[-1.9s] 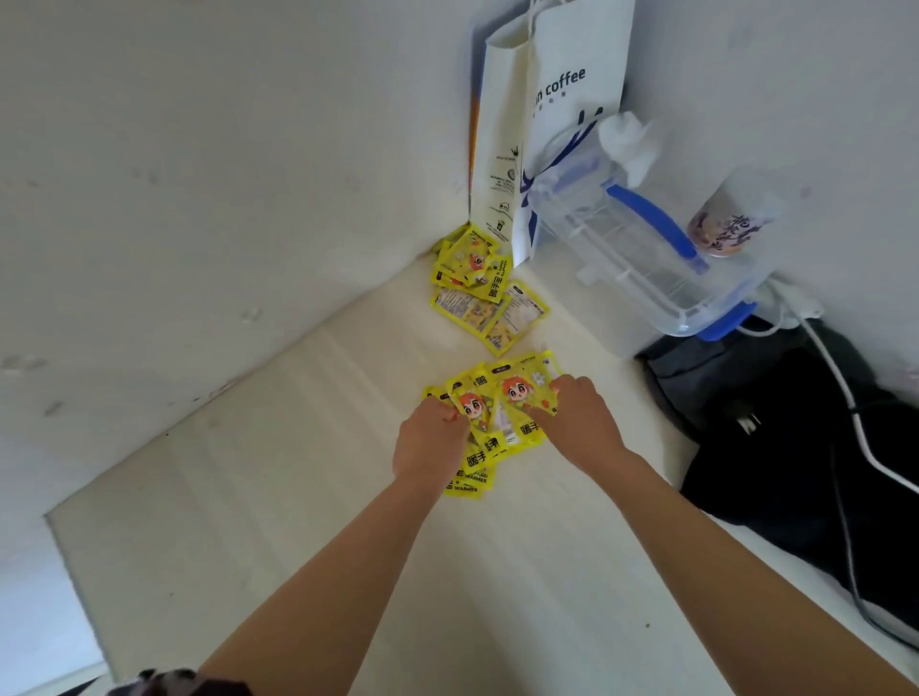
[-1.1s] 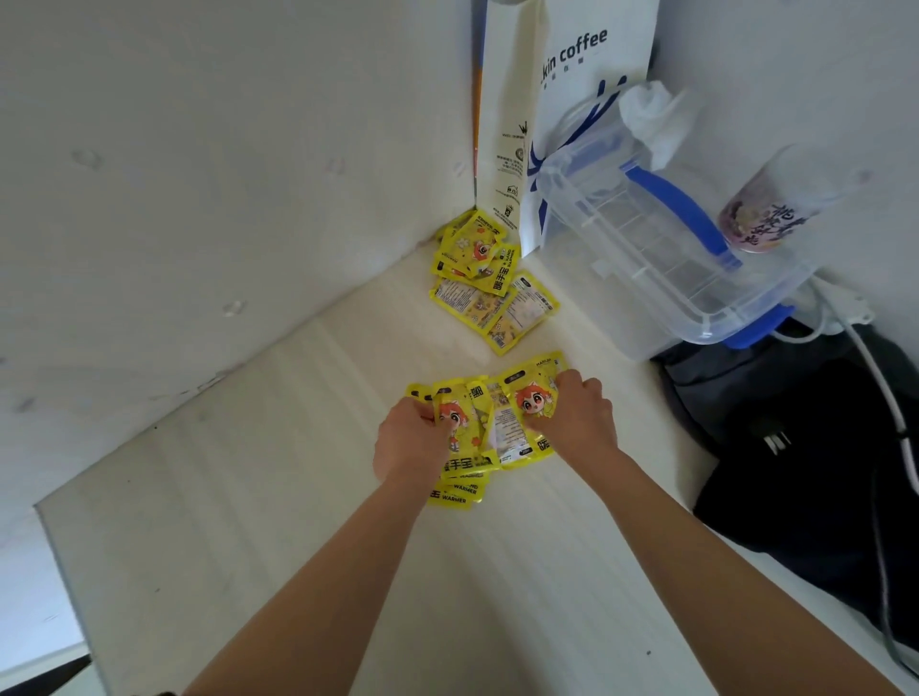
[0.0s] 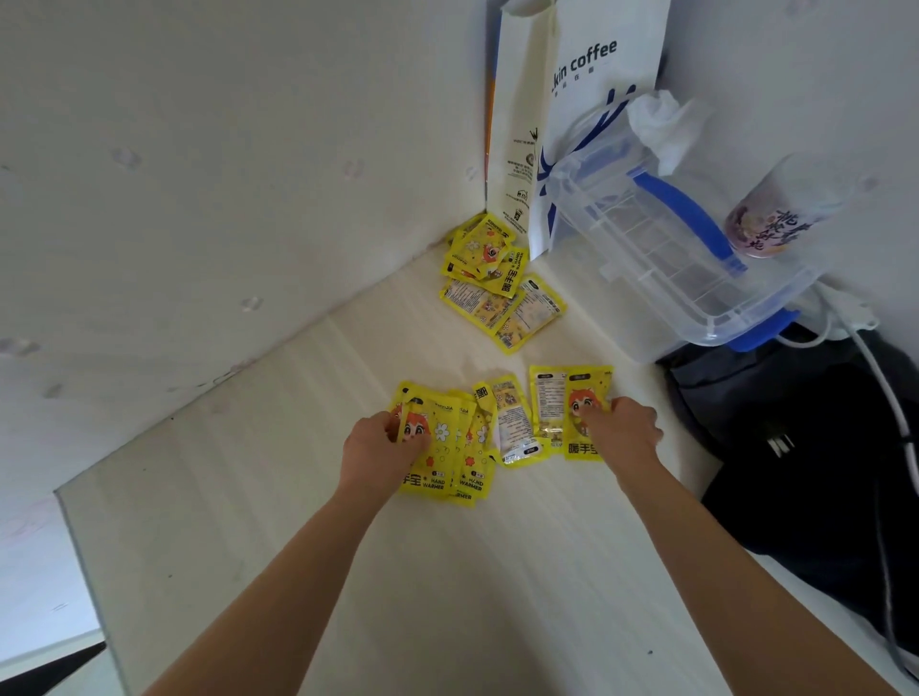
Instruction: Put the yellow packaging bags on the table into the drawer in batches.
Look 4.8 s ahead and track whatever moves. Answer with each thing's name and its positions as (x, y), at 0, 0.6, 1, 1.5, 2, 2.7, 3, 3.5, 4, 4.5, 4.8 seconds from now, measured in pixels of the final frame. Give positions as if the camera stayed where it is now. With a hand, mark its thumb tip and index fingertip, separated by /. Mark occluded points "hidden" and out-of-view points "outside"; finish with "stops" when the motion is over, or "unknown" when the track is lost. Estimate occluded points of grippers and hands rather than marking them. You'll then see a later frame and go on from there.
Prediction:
bunch of yellow packets: (428, 443) (430, 445) (409, 453) (377, 468) (362, 457) (390, 444) (395, 446) (422, 444) (422, 444) (401, 454) (358, 503)
bunch of yellow packets: (577, 412) (560, 403) (564, 403) (574, 429) (560, 432) (522, 422) (523, 423) (508, 411) (488, 402) (475, 420) (508, 459)
left hand: (426, 434)/(414, 438) (430, 431)/(421, 432) (408, 444)/(390, 445) (378, 464)/(354, 458) (359, 456)/(355, 447) (390, 436)/(389, 427) (392, 437)/(388, 439) (421, 439)/(408, 431) (426, 435)/(411, 433) (399, 448)/(386, 442) (363, 501)/(348, 488)
right hand: (587, 404)/(603, 414) (555, 401)/(585, 387) (548, 398)/(593, 380) (567, 430)/(591, 427) (542, 429)/(566, 418) (510, 417)/(537, 412) (510, 416)/(539, 413) (499, 404)/(528, 399) (470, 400)/(507, 387) (462, 415)/(496, 399) (499, 447)/(520, 442)

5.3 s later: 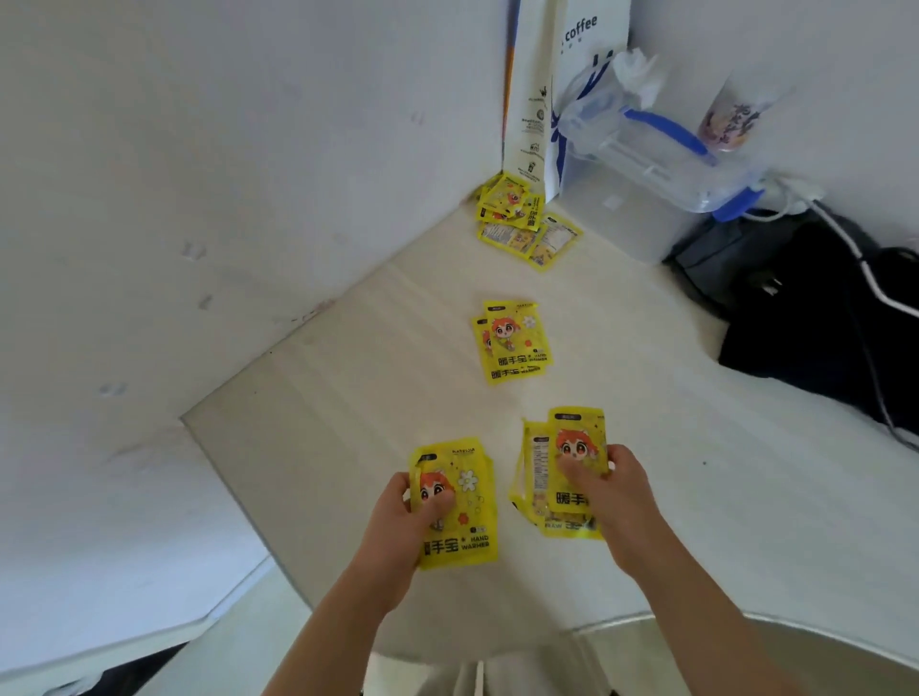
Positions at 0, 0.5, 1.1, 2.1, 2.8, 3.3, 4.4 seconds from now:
bunch of yellow packets: (454, 502) (489, 635) outside outside outside outside outside
bunch of yellow packets: (566, 471) outside outside outside outside outside outside
left hand: (451, 499)/(441, 490) (485, 653)/(476, 628) outside outside outside outside outside
right hand: (561, 455)/(576, 452) (643, 684)/(655, 673) outside outside outside outside outside

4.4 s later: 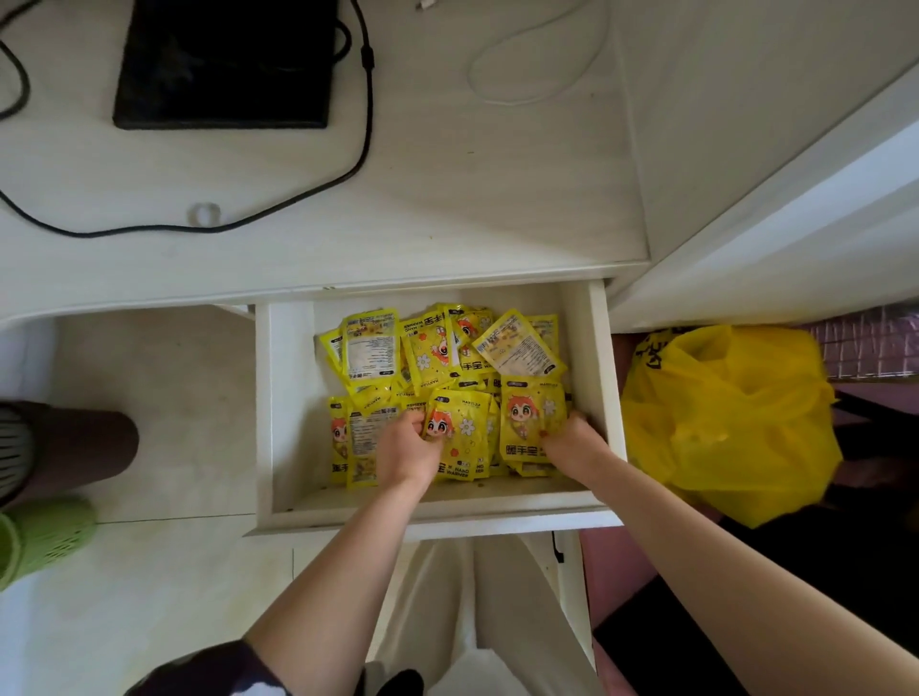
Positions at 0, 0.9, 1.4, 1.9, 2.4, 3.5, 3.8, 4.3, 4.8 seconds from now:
left hand: (445, 435)/(425, 415) (248, 602)/(243, 566) outside outside outside outside outside outside outside
right hand: (547, 434)/(555, 427) (363, 526)/(357, 495) outside/(64, 673) outside outside outside outside outside outside

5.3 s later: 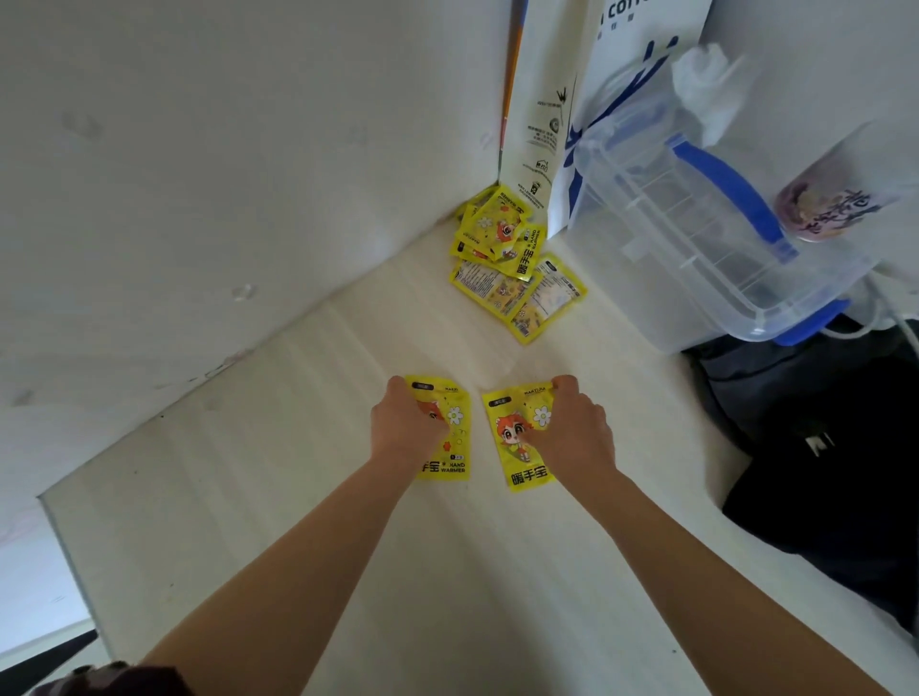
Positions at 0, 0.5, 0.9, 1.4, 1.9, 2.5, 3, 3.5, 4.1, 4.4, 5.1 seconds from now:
bunch of yellow packets: (437, 428) (445, 261) (484, 231) (487, 250) (454, 302) (460, 323) (462, 323) (484, 303) (458, 305) (429, 305) (418, 308)
bunch of yellow packets: (526, 435) (550, 291) (528, 258) (528, 271) (559, 331) (532, 313) (559, 322) (554, 294) (544, 296) (507, 248) (495, 279)
left hand: (434, 420)/(416, 400) (456, 258)/(446, 248) (492, 222)/(480, 217) (494, 246)/(490, 240) (466, 304)/(459, 291) (467, 314)/(438, 294) (469, 317)/(460, 306) (497, 283)/(489, 290) (471, 293)/(460, 289) (439, 299)/(430, 288) (425, 305)/(420, 291)
right hand: (517, 426)/(553, 391) (540, 278)/(566, 294) (526, 250)/(534, 267) (526, 265)/(531, 275) (563, 322)/(564, 337) (539, 301)/(543, 289) (557, 313)/(566, 324) (553, 290)/(562, 288) (539, 300)/(546, 284) (513, 240)/(520, 238) (511, 277)/(513, 256)

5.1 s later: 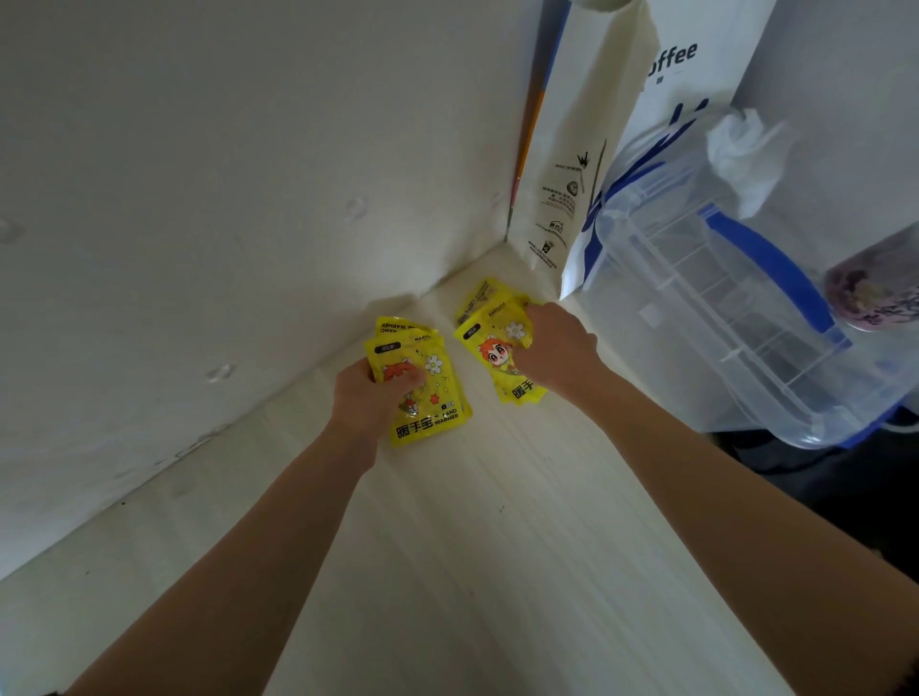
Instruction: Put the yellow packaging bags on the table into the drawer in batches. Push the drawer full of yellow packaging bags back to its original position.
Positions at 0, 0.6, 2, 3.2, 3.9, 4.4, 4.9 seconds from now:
bunch of yellow packets: (418, 382) (402, 410) outside hidden outside outside outside
bunch of yellow packets: (504, 347) (497, 347) outside hidden hidden outside outside
left hand: (427, 379)/(421, 363) (410, 402)/(401, 390) outside outside outside outside outside
right hand: (522, 345)/(523, 320) (500, 353)/(504, 325) outside unknown

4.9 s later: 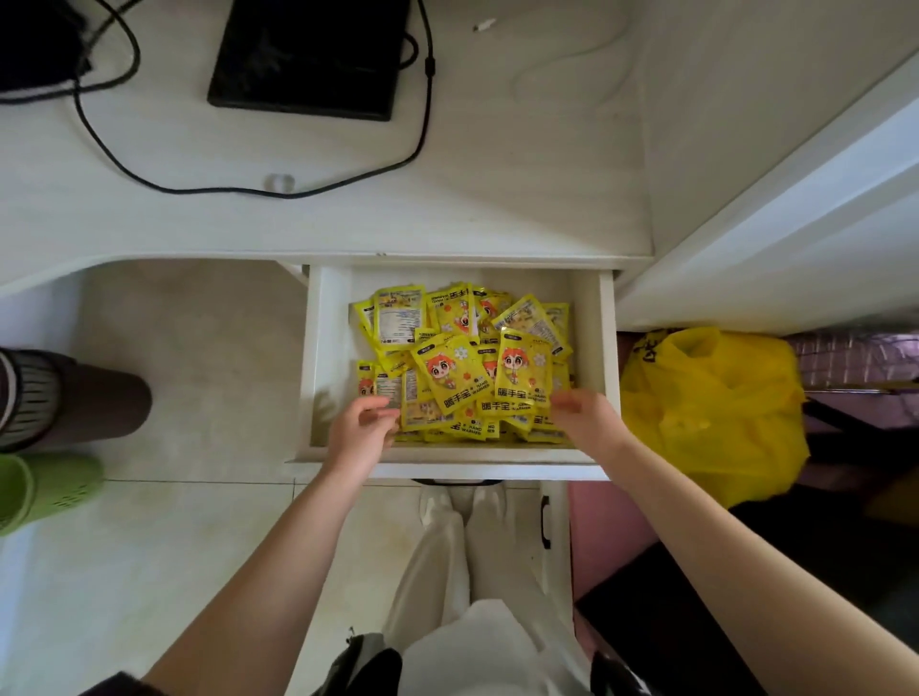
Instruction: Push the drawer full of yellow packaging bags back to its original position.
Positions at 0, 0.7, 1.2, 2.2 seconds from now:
white drawer with black handle: (459, 367) (458, 367) (457, 306) (455, 278)
left hand: (387, 420)/(389, 403) (364, 462)/(360, 457) (370, 355)/(366, 355) (377, 313)/(371, 292)
right hand: (557, 412)/(551, 396) (584, 461)/(590, 457) (576, 366)/(578, 362) (562, 304)/(564, 295)

